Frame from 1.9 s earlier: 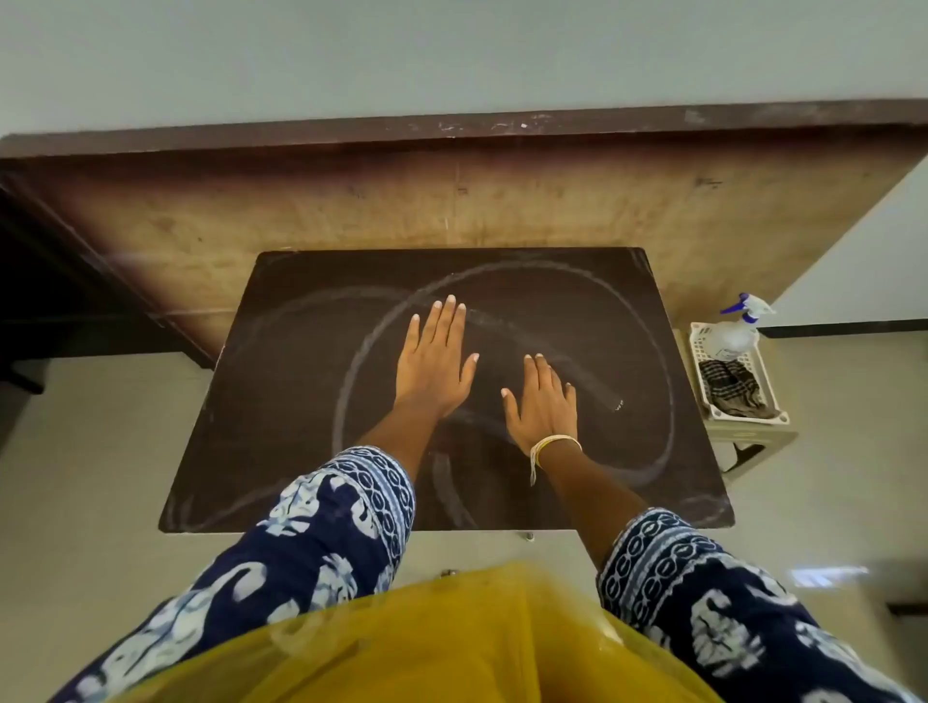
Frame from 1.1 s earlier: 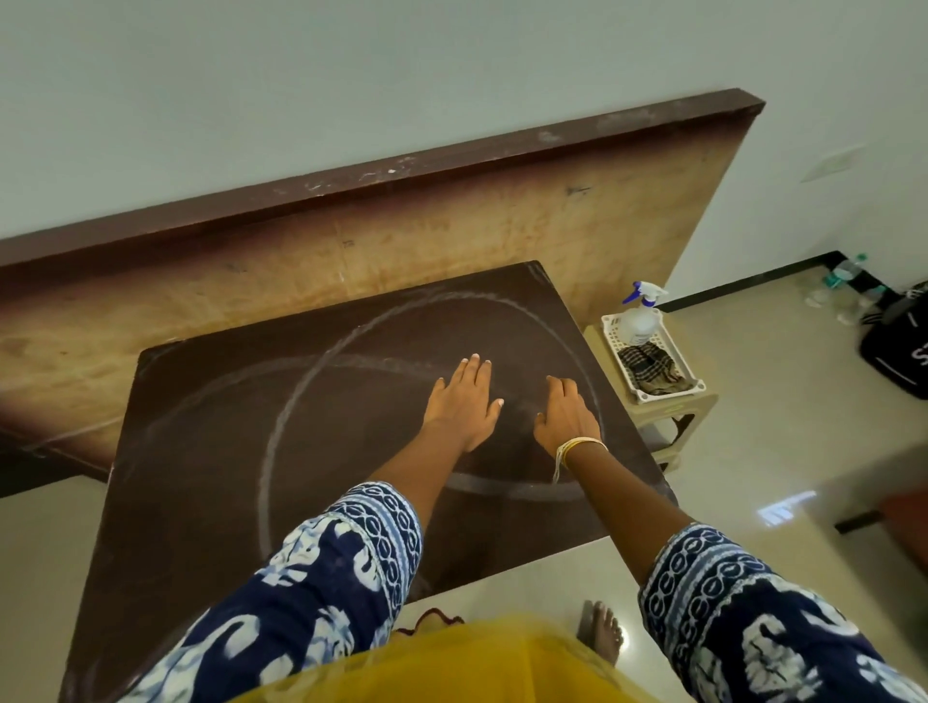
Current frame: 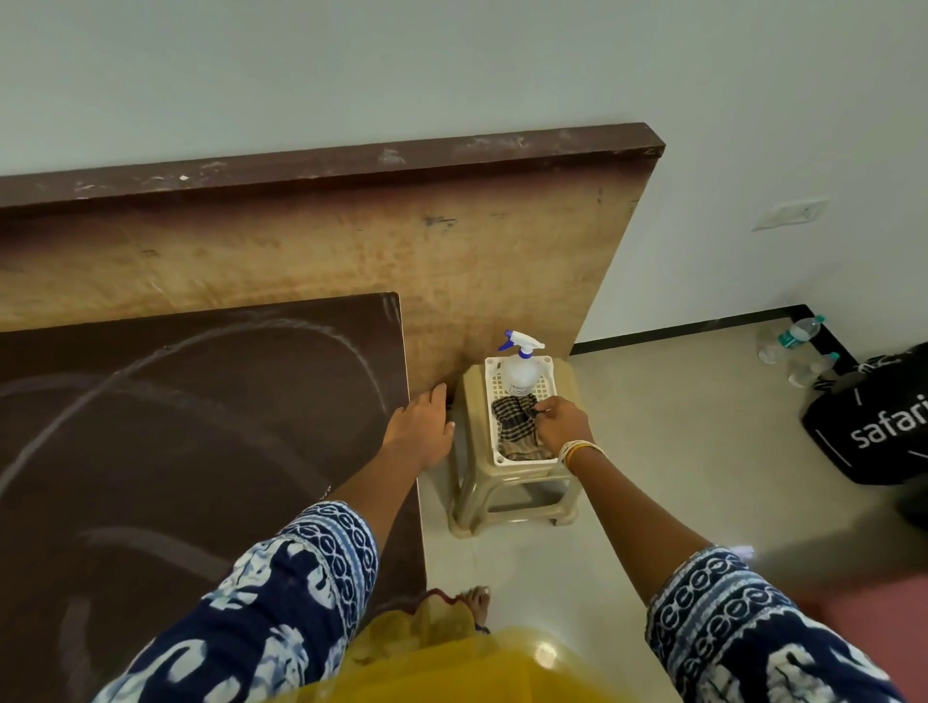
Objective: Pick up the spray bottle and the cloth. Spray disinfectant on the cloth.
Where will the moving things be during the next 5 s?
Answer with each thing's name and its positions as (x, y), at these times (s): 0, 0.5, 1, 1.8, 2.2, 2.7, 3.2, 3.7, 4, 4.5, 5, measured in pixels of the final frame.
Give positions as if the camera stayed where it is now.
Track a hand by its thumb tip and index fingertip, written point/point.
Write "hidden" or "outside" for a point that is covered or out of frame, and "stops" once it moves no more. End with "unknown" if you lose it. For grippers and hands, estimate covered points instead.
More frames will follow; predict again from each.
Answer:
white spray bottle with blue trigger: (521, 368) (521, 368) (521, 368) (520, 365) (530, 363) (578, 341) (615, 362) (584, 450) (516, 510) (458, 539) (418, 529)
brown and black checked cloth: (516, 426) (516, 426) (516, 426) (530, 426) (528, 425) (527, 392) (532, 374) (428, 425) (369, 478) (319, 491) (282, 471)
left hand: (452, 421)/(441, 384) (479, 401)/(461, 372) (512, 406)/(508, 406) (519, 414)/(494, 414) (522, 404)/(509, 412) (520, 366)/(513, 378) (514, 342)/(514, 351) (424, 413)/(425, 402) (349, 483)/(346, 448) (303, 468)/(313, 460) (262, 439)/(279, 438)
right hand: (543, 416)/(535, 408) (562, 397)/(549, 396) (568, 381)/(557, 380) (514, 367)/(525, 352) (524, 359)/(531, 349) (569, 324)/(576, 316) (600, 316)/(601, 327) (560, 396)/(565, 406) (493, 451)/(473, 444) (430, 483)/(412, 464) (391, 474)/(391, 464)

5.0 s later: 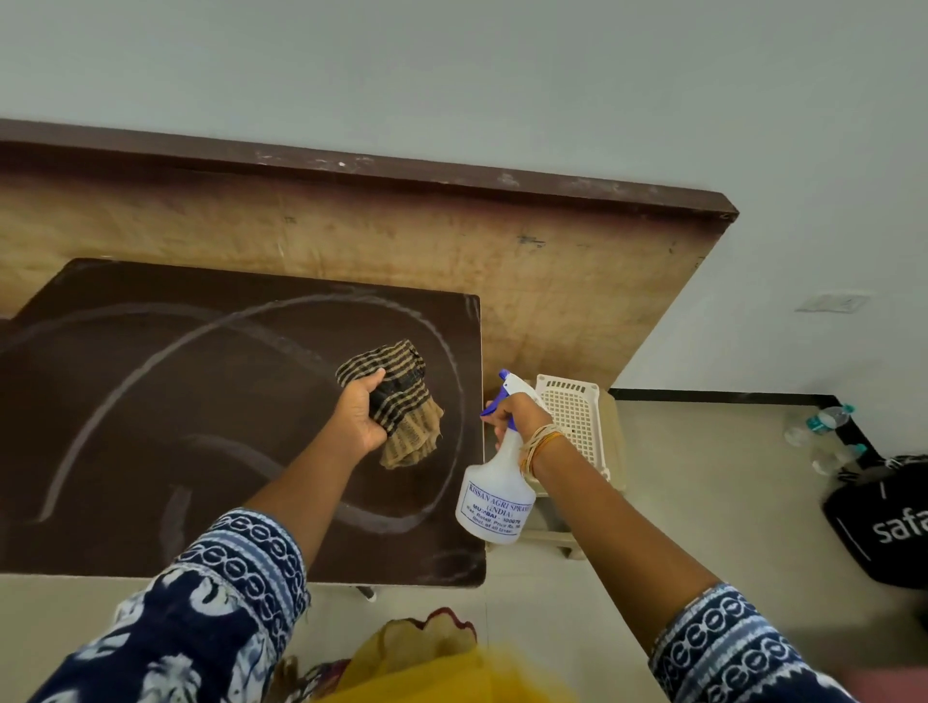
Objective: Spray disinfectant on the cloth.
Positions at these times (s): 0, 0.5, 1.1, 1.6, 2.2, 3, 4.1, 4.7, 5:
white spray bottle with blue trigger: (500, 478) (373, 507) (263, 537) (187, 473) (181, 418) (177, 403) (253, 386) (281, 307) (317, 308)
brown and black checked cloth: (399, 401) (257, 392) (116, 427) (39, 340) (25, 296) outside (69, 315) (129, 307) (139, 315)
left hand: (386, 372)/(399, 375) (265, 360)/(278, 371) (116, 382)/(146, 396) (46, 309)/(75, 316) (22, 264)/(60, 273) outside/(31, 265) (74, 289)/(97, 298) (127, 289)/(145, 297) (136, 297)/(154, 307)
right hand: (491, 421)/(487, 416) (362, 419)/(361, 416) (197, 429)/(193, 453) (77, 345)/(72, 378) (43, 291)/(71, 321) (25, 281)/(35, 315) (174, 304)/(185, 309) (220, 246)/(240, 250) (259, 246)/(279, 249)

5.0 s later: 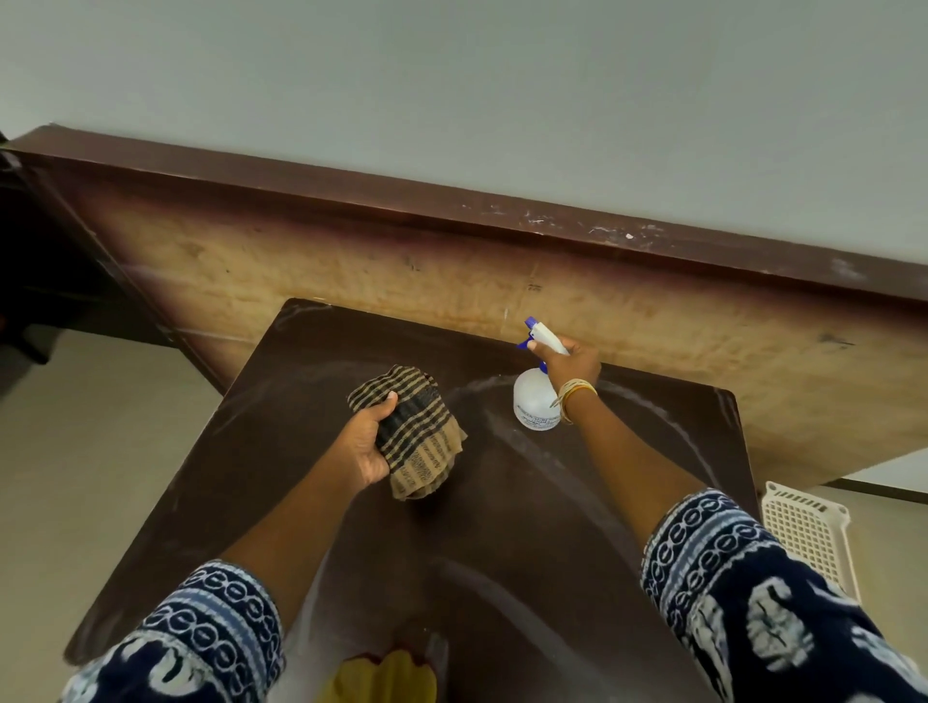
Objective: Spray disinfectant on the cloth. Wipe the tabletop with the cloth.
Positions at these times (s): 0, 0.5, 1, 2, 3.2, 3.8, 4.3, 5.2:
white spray bottle with blue trigger: (541, 388) (550, 364) (543, 397) stops
brown and black checked cloth: (413, 431) (415, 447) (371, 527) (288, 551) (274, 603) (135, 602) (123, 612) (233, 462)
left hand: (403, 400)/(415, 408) (406, 417)/(417, 426) (361, 499)/(371, 485) (152, 579)/(161, 573) (101, 603)/(118, 586) (83, 628)/(106, 617) (80, 627)/(104, 616) (166, 476)/(184, 466)
right hand: (532, 342)/(546, 341) (517, 359)/(530, 340) (393, 497)/(367, 502) (274, 534)/(282, 531) (256, 615)/(281, 572) (119, 620)/(131, 573) (95, 644)/(111, 594) (223, 474)/(222, 447)

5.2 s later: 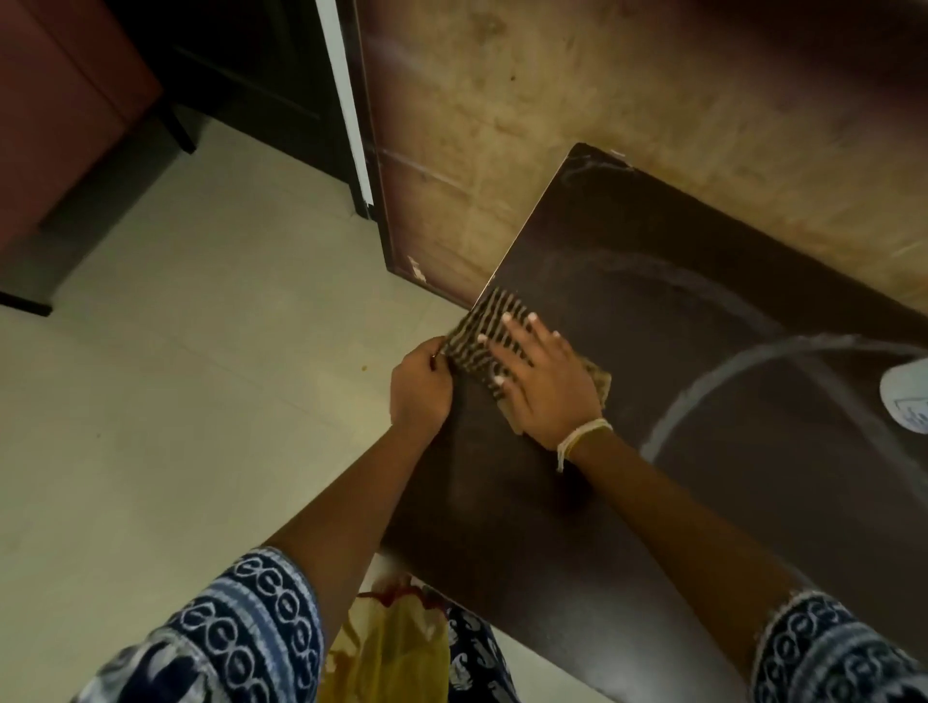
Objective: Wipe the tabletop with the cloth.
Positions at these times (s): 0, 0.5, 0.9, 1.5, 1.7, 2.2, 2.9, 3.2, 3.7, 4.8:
brown and black checked cloth: (515, 352) (547, 264) (557, 213) (675, 249) (747, 262) (661, 204) (726, 241) (633, 346) (798, 305) (573, 442)
left hand: (441, 347)/(452, 339) (452, 340)/(454, 331) (449, 345)/(450, 343) (531, 330)/(519, 297) (562, 319)/(547, 281) (561, 320)/(549, 281) (557, 319)/(551, 281) (549, 336)/(545, 301) (534, 381)/(536, 341) (498, 468)/(504, 426)
right hand: (507, 365)/(498, 329) (531, 287)/(530, 252) (545, 226)/(545, 204) (657, 255)/(669, 225) (723, 258)/(755, 246) (647, 218)/(651, 192) (712, 247)/(724, 224) (615, 388)/(612, 347) (776, 313)/(795, 291) (593, 453)/(580, 405)

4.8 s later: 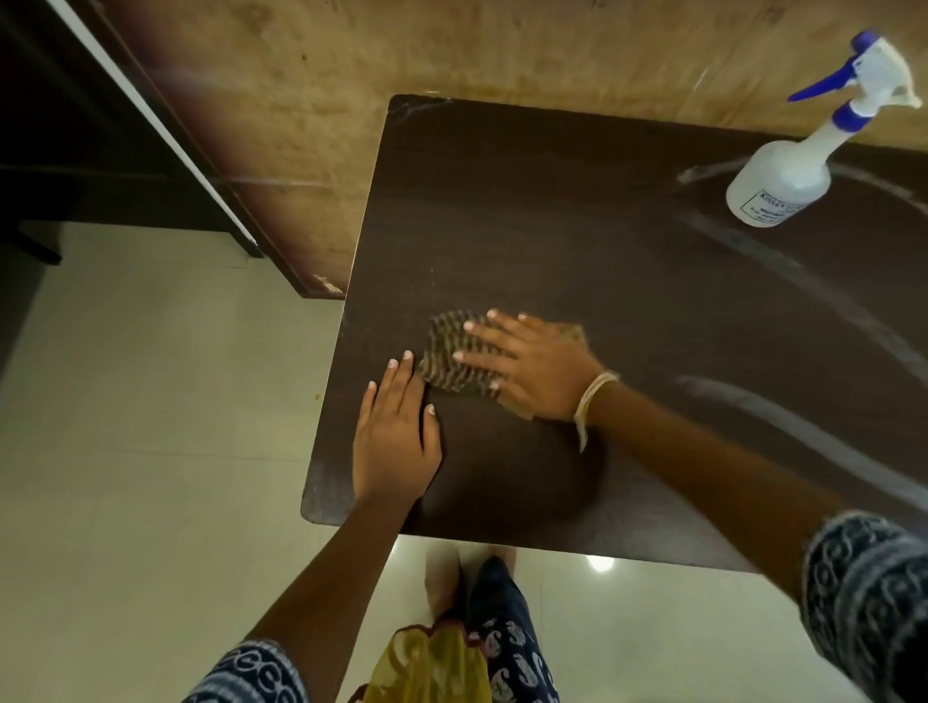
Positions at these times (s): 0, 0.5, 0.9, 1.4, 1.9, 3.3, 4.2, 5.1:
brown and black checked cloth: (486, 357) (449, 265) (660, 254) (571, 345) (698, 394) (734, 406) (657, 279) (801, 276)
left hand: (425, 406)/(418, 369) (424, 405)/(417, 366) (425, 405)/(418, 364) (485, 417)/(468, 371) (588, 450)/(571, 406) (603, 436)/(603, 394) (652, 359)/(634, 318) (692, 255)/(693, 231)
right hand: (504, 357)/(480, 323) (428, 293)/(426, 257) (638, 263)/(656, 233) (589, 370)/(577, 330) (673, 418)/(680, 377) (697, 422)/(716, 381) (660, 313)/(646, 277) (771, 294)/(786, 265)

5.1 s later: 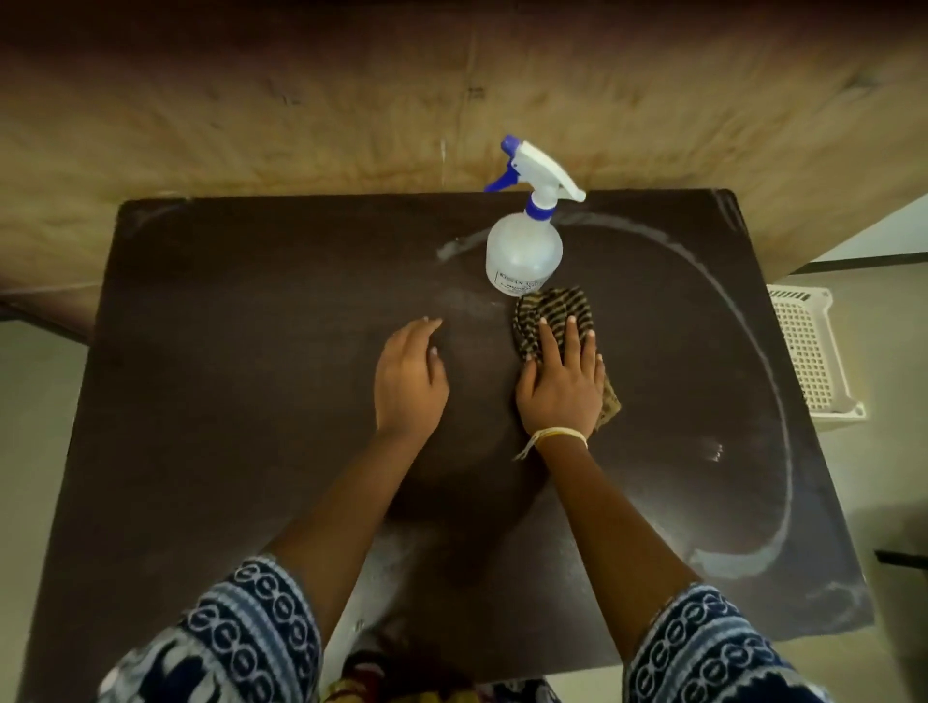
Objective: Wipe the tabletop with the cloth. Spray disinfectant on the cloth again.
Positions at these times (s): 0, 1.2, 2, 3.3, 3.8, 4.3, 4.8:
white spray bottle with blue trigger: (528, 239) (313, 242) (295, 238) (295, 238) (295, 238) (295, 238) (350, 262)
brown and black checked cloth: (560, 344) (557, 344) (548, 296) (525, 294) (477, 306) (345, 323) (236, 344)
left hand: (432, 353)/(435, 324) (321, 217)/(304, 201) (391, 338)/(371, 304) (386, 337)/(371, 303) (323, 258)/(272, 250) (318, 304)/(356, 316) (203, 308)/(241, 316)
right hand: (534, 366)/(549, 331) (533, 360)/(550, 328) (511, 302)/(537, 277) (508, 317)/(513, 284) (492, 280)/(472, 267) (360, 265)/(358, 252) (303, 175)/(324, 172)

